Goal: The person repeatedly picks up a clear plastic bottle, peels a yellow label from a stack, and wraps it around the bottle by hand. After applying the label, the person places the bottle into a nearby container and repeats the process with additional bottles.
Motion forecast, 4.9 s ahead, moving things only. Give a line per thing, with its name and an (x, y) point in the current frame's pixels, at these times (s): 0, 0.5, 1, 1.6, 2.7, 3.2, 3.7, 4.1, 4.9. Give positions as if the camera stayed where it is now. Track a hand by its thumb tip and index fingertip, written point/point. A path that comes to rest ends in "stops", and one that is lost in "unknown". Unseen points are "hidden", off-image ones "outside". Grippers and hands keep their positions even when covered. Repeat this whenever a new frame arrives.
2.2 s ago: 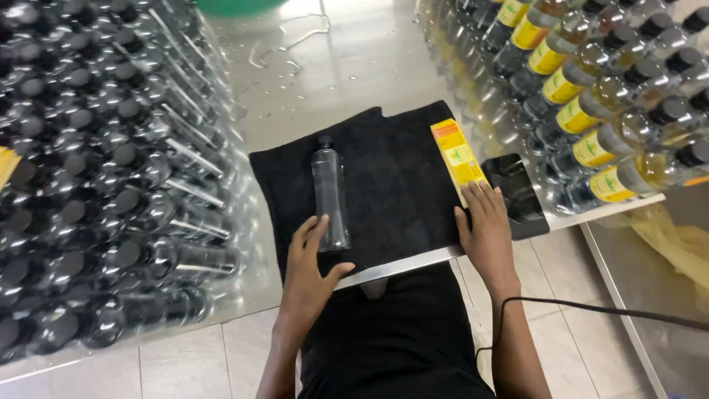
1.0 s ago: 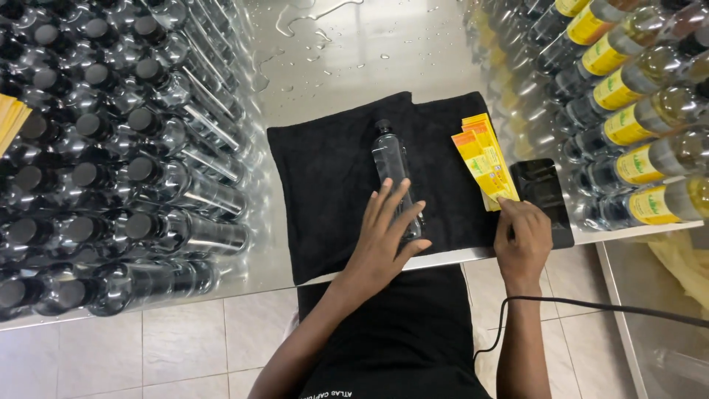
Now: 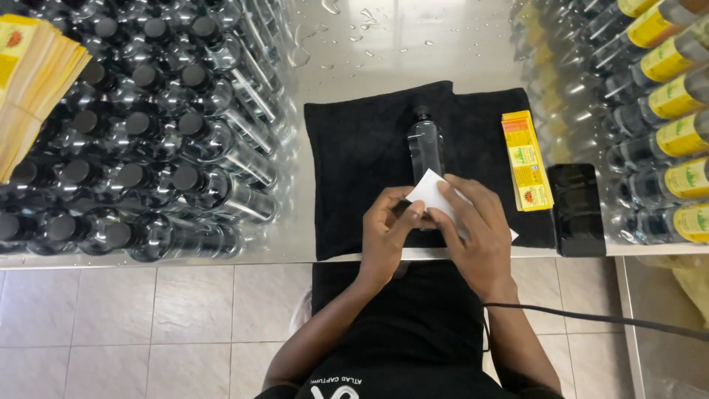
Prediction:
yellow label: (449, 205) (448, 224) (420, 253) (281, 307) (322, 238) (363, 251) (369, 226) (415, 237) (529, 178)
white backing paper strip: hidden hidden hidden hidden (371, 234) (370, 291) hidden hidden (309, 205)
left hand: (421, 205)/(421, 193) (425, 214)/(432, 205) (398, 231)/(405, 220) (254, 281)/(260, 265) (276, 239)/(280, 227) (355, 241)/(339, 202) (382, 297)/(376, 245) (391, 257)/(403, 236) (274, 187)/(272, 176)
right hand: (432, 209)/(440, 185) (427, 217)/(434, 206) (410, 225)/(408, 219) (292, 299)/(281, 293) (377, 241)/(380, 246) (383, 251)/(378, 235) (419, 234)/(414, 235) (401, 256)/(399, 246) (593, 200)/(584, 202)

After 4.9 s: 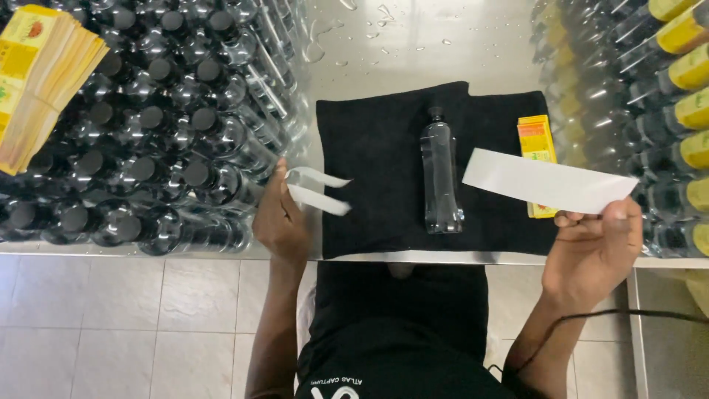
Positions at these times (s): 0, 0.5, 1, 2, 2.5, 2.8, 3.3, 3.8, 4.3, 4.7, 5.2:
yellow label: (547, 183) (517, 187) (475, 196) (434, 174) (423, 215) (419, 243) (472, 225) (455, 230) (447, 223) (447, 201) (449, 205)
white backing paper strip: (321, 177) (308, 169) (327, 163) stops
white backing paper strip: (319, 201) (315, 198) (274, 228) (298, 214) stops
left hand: (286, 182)/(285, 170) (294, 190)/(308, 191) (331, 208)/(360, 197) (410, 215)/(394, 188) (429, 223)/(415, 185) (419, 244)/(419, 190) (453, 259)/(438, 236) (444, 240)/(435, 231) (434, 225)/(421, 221) (425, 199)/(417, 204) (416, 203)/(415, 190)
right hand: (614, 210)/(604, 210) (564, 194)/(554, 193) (507, 199)/(489, 197) (410, 265)/(405, 203) (478, 223)/(489, 195) (442, 233)/(438, 228) (488, 237)/(488, 231) (488, 238)/(483, 231) (488, 229)/(483, 223) (469, 208)/(474, 217) (469, 210)/(472, 218)

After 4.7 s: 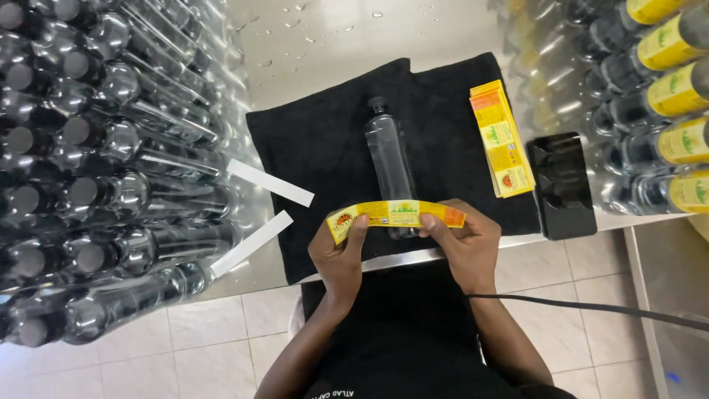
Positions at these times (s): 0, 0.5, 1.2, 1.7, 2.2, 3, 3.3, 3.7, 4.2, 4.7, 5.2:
yellow label: (395, 213) (397, 218) (399, 227) (394, 198) (413, 181) (413, 173) (396, 170) (414, 167) (393, 184) (383, 183) (384, 175)
left hand: (370, 216)/(365, 220) (361, 222)/(358, 208) (377, 225)/(374, 221) (362, 202)/(366, 200) (384, 196)/(387, 181) (391, 196)/(387, 179) (357, 192)/(358, 174) (373, 187)/(374, 161) (372, 204)/(364, 189) (350, 193)/(352, 186) (351, 182)/(355, 181)
right hand: (419, 217)/(427, 224) (416, 223)/(423, 228) (434, 229)/(436, 231) (425, 194)/(430, 204) (439, 173)/(431, 168) (428, 173)/(429, 163) (425, 169)/(426, 164) (440, 159)/(440, 155) (411, 178)/(410, 181) (404, 172)/(410, 178) (406, 158)/(409, 165)

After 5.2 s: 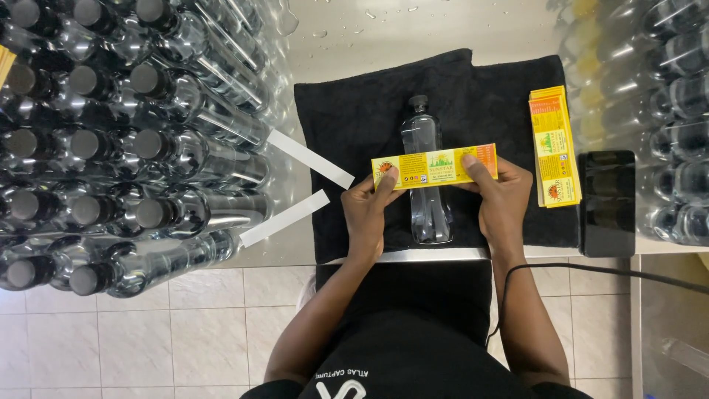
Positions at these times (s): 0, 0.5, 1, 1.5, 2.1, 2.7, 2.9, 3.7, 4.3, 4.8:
clear plastic bottle with black cap: (425, 171) (425, 171) (425, 171) (425, 171) (425, 171) (430, 194) (439, 204) (424, 224) (399, 253) (398, 254)
yellow label: (434, 167) (434, 163) (434, 162) (433, 161) (430, 162) (431, 186) (440, 201) (427, 239) (401, 255) (399, 256)
left hand: (401, 171)/(401, 169) (402, 166)/(401, 165) (402, 165)/(401, 164) (402, 165)/(401, 164) (408, 167)/(405, 161) (402, 189)/(404, 182) (409, 209)/(413, 194) (386, 250)/(408, 210) (359, 230)/(407, 207) (383, 249)/(418, 227)
right hand: (461, 153)/(460, 160) (463, 151)/(461, 154) (462, 149)/(461, 152) (463, 149)/(462, 149) (449, 158)/(451, 161) (446, 240)/(414, 206) (442, 245)/(423, 222) (417, 246)/(458, 216) (423, 258)/(475, 229) (409, 267)/(487, 225)

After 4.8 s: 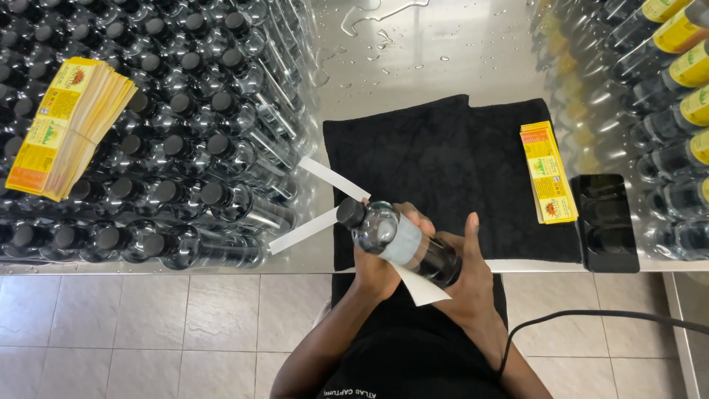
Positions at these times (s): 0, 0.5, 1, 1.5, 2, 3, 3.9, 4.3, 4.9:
clear plastic bottle with black cap: (403, 241) (409, 240) (421, 214) (414, 217) (417, 216) (408, 213) stops
yellow label: (404, 244) (411, 242) (424, 218) (420, 223) (420, 220) (411, 219) (414, 219) (413, 221) (409, 215)
left hand: (389, 225)/(419, 215) (407, 228)/(449, 246) (405, 231)/(414, 192) (418, 219)/(412, 187) (430, 239)/(419, 188) (426, 227)/(420, 194) (427, 224)/(419, 202) (419, 217)/(410, 188) (436, 222)/(407, 184)
right hand: (416, 265)/(481, 218) (410, 278)/(474, 227) (413, 263)/(473, 212) (414, 268)/(461, 219) (419, 265)/(472, 224) (414, 253)/(465, 230) (414, 254)/(461, 238) (422, 252)/(467, 240) (425, 251)/(467, 235)

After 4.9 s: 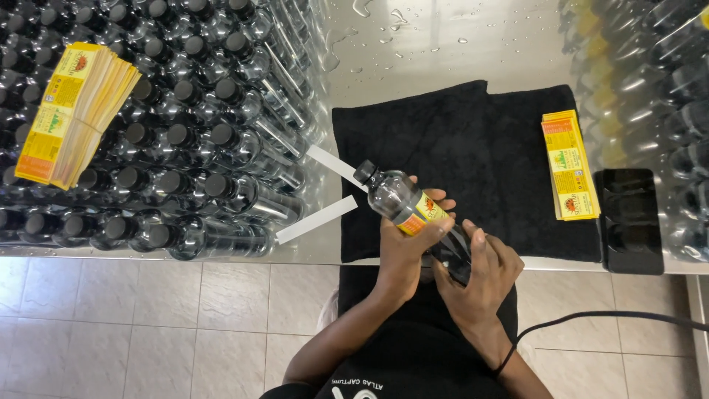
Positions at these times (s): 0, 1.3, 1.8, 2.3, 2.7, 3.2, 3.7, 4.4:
clear plastic bottle with black cap: (417, 216) outside outside outside outside outside hidden hidden
yellow label: (419, 215) outside outside outside outside outside hidden hidden
white backing paper strip: (338, 167) (338, 167) (338, 167) (338, 167) (338, 167) (338, 167) (336, 172) (328, 183)
clear plastic bottle with black cap: (253, 197) hidden hidden hidden hidden (263, 197) (444, 153) (433, 178)
left hand: (448, 220)/(418, 178) (428, 233)/(417, 221) unknown
right hand: (436, 248)/(480, 235) outside unknown

